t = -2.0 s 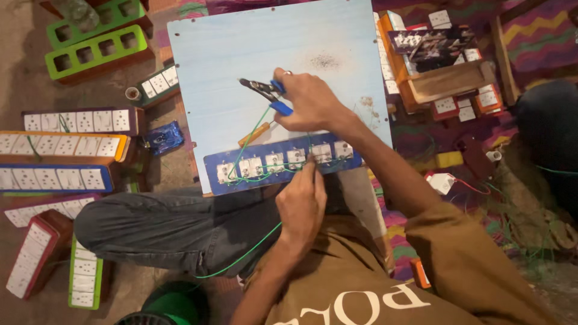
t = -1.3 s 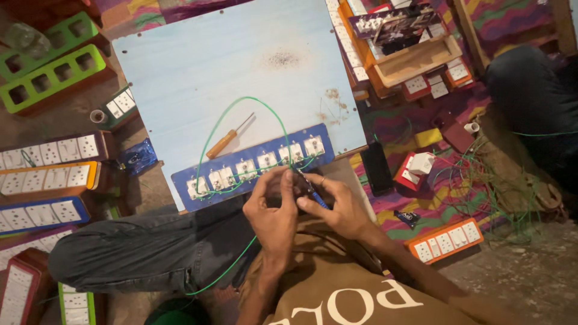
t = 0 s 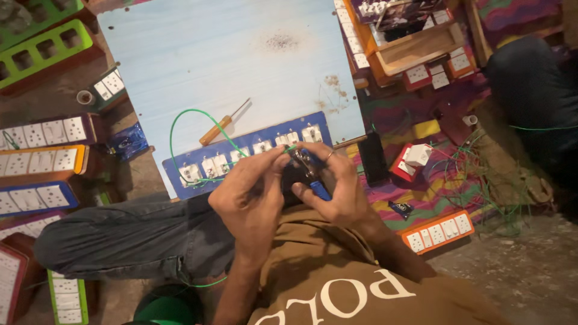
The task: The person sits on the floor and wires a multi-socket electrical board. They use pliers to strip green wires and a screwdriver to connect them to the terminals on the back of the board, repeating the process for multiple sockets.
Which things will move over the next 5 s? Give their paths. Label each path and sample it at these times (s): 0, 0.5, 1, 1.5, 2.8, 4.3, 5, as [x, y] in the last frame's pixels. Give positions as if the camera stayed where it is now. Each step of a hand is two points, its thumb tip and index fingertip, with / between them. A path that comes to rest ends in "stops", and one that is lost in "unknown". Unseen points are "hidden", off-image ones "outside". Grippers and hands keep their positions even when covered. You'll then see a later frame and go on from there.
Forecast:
blue-handled wire stripper pliers: [305, 170] [286, 170] [229, 121] stops
yellow-handled screwdriver: [224, 123] [224, 123] [229, 132] [322, 103] [299, 108] [288, 151] [290, 137]
short green wire: [191, 110] [184, 114] [160, 128] [198, 100] [201, 102] [204, 108] [202, 108]
left hand: [283, 154]/[276, 140] [228, 166]/[218, 202] [254, 169]/[249, 157] [281, 150]/[279, 144] [284, 157]/[282, 145] [297, 155]/[290, 139] [295, 154]/[288, 144]
right hand: [296, 188]/[296, 152] [274, 189]/[273, 165] [230, 142]/[237, 134] [317, 104]/[315, 93] [304, 108]/[304, 94] [298, 147]/[303, 144] [308, 156]/[305, 140]

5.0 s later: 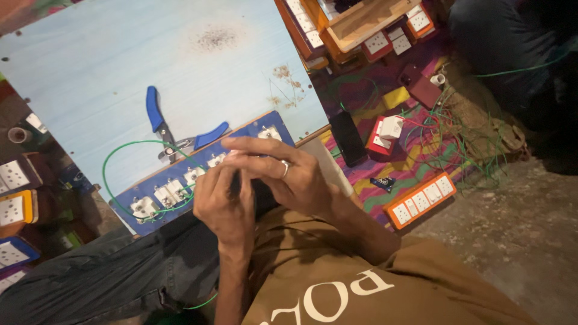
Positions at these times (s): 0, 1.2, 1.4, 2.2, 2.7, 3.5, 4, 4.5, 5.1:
yellow-handled screwdriver: [230, 153] [248, 164] [260, 173] [238, 149] [225, 134] stops
blue socket panel: [202, 173] [198, 180] [195, 178] [191, 199] [184, 246] [179, 234] [228, 279] [225, 120] [230, 153]
short green wire: [122, 145] [122, 146] [117, 143] [143, 200] [165, 248] [182, 245] outside [165, 160] hidden
left hand: [246, 166]/[234, 158] [242, 170]/[232, 158] [246, 171]/[233, 155] [245, 211]/[240, 207] [186, 209]/[191, 191] [152, 233]/[159, 205] [177, 252]/[208, 209] [190, 179]/[195, 155] [224, 180]/[218, 179]
right hand: [251, 173]/[238, 161] [245, 175]/[230, 169] [249, 185]/[250, 169] [164, 167]/[192, 190] [227, 279]/[221, 280] [212, 291]/[170, 267] [264, 258]/[218, 201] [278, 159]/[259, 101] [277, 161]/[267, 130]

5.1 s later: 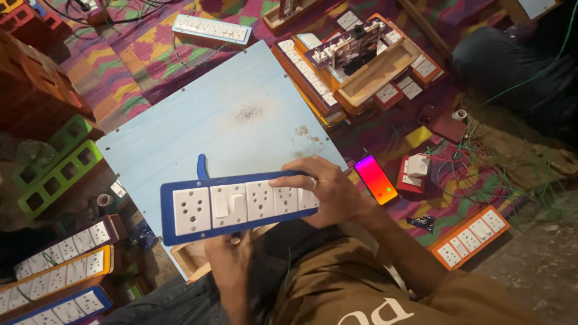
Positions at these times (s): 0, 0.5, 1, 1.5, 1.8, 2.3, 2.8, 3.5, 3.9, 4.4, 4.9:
blue-handled wire stripper pliers: [203, 172] [203, 172] [203, 172] [203, 172] [203, 172] [203, 172] [203, 172] [203, 172] [203, 172] [203, 172] [227, 227]
yellow-handled screwdriver: [252, 187] [252, 187] [252, 187] [252, 187] [252, 187] [252, 187] [252, 187] [252, 187] [252, 187] [252, 187] [264, 207]
blue socket panel: [248, 204] [244, 193] [235, 197] [233, 208] [239, 215] [242, 213] [242, 213] [239, 214] [240, 220] hidden hidden
orange wooden box base: [226, 244] [226, 244] [226, 244] [226, 244] [226, 244] [231, 200] [231, 198] [223, 201] [215, 220] [53, 304] outside
short green wire: hidden hidden hidden hidden [257, 251] [263, 246] [263, 246] [263, 246] [263, 246] outside outside
left hand: [251, 226]/[245, 225] [248, 219]/[239, 220] [242, 219]/[236, 218] [257, 235]/[261, 241] [251, 264]/[244, 280] [233, 210]/[211, 206] [230, 211]/[213, 208] [263, 229]/[214, 200] [263, 232]/[215, 208] [109, 321]/[121, 274] outside
right hand: [290, 208]/[276, 183] [287, 211]/[270, 179] [282, 210]/[258, 181] [280, 224]/[232, 200] [270, 239]/[235, 204] [309, 270]/[282, 226] [305, 246]/[291, 227] [315, 165]/[314, 167] [300, 170]/[296, 166] [276, 207]/[265, 178] [260, 202]/[262, 197]

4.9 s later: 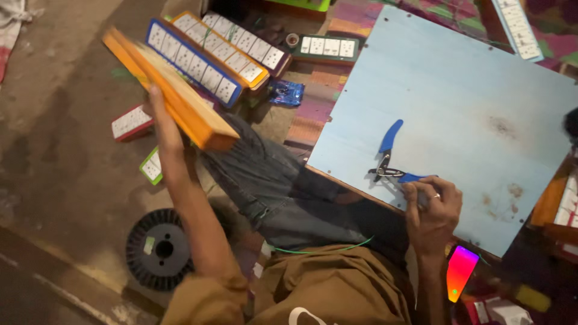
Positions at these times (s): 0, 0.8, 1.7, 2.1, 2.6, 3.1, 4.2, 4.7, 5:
blue-handled wire stripper pliers: [387, 170] [403, 171] [403, 171] [403, 171] [403, 171] [404, 159] [457, 94] [421, 133] [421, 133]
yellow-handled screwdriver: [404, 190] [464, 205] [464, 205] [464, 205] [464, 205] [434, 197] [449, 117] [405, 146] [405, 146]
orange wooden box base: [172, 92] hidden hidden hidden hidden hidden [254, 81] stops
purple socket panel: [571, 125] [571, 125] outside outside outside outside [485, 196] [439, 189] [425, 181]
orange wooden box base: outside outside outside outside outside outside [466, 176] [442, 173] [436, 166]
left hand: [156, 94]/[177, 84] [256, 115]/[246, 107] [361, 201]/[367, 193] [372, 198]/[378, 191] [369, 197]/[377, 188] [405, 197]/[422, 163] [440, 125]/[471, 104] [384, 196]/[402, 147] [372, 185]/[385, 139]
right hand: [407, 184]/[413, 184] [554, 241]/[564, 243] outside outside outside outside [446, 189]/[427, 173] [461, 239]/[497, 198] [465, 235]/[491, 211]

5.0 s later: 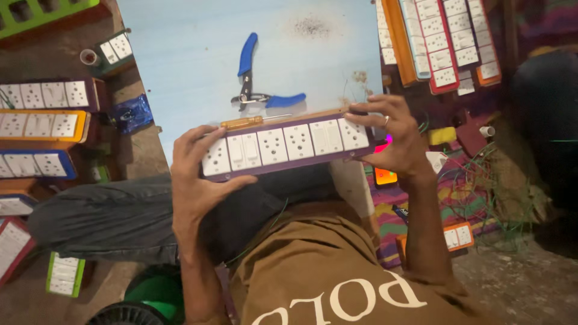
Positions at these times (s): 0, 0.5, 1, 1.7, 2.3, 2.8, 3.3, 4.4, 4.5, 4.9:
blue-handled wire stripper pliers: [250, 97] [250, 97] [250, 97] [305, 143] [344, 176] [342, 171] [337, 195] [301, 78] stops
purple socket panel: [284, 144] [289, 145] [272, 141] stops
long green wire: [271, 226] [271, 226] [271, 226] [228, 257] [252, 232] [241, 227] [246, 233] [270, 176] [280, 176] [307, 172]
left hand: [252, 179]/[223, 134] [237, 136]/[227, 131] [202, 172]/[200, 172] [292, 189]/[293, 184] [317, 153]/[309, 141] [310, 154]/[303, 143] [319, 169]/[289, 184] [257, 184]/[267, 166] [257, 184]/[272, 165] [280, 186]/[294, 171]
right hand: [355, 152]/[355, 121] [367, 105]/[356, 103] [344, 93]/[342, 89] unknown

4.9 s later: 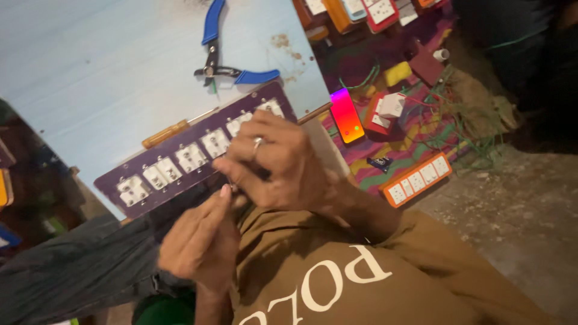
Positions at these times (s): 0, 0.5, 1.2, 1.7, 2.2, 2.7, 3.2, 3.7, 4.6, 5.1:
long green wire: [231, 186] [241, 188] [200, 197] [233, 216] [164, 194] [201, 182] [200, 184] [197, 187] [216, 180] [210, 203]
left hand: [214, 206]/[218, 188] [214, 206]/[213, 183] [211, 215]/[206, 196] [198, 208]/[194, 198] [165, 196]/[158, 194] [196, 190]/[189, 189] [195, 188]/[187, 186] [193, 190]/[187, 187] [205, 189]/[209, 180] [211, 216]/[212, 201]
right hand: [219, 168]/[236, 166] [245, 180]/[257, 167] [253, 194]/[258, 165] [332, 149]/[331, 142] [363, 143]/[359, 137] [360, 136]/[357, 131] [357, 139]/[352, 132] [360, 140]/[355, 135] [332, 145]/[330, 137] [231, 175]/[237, 169]

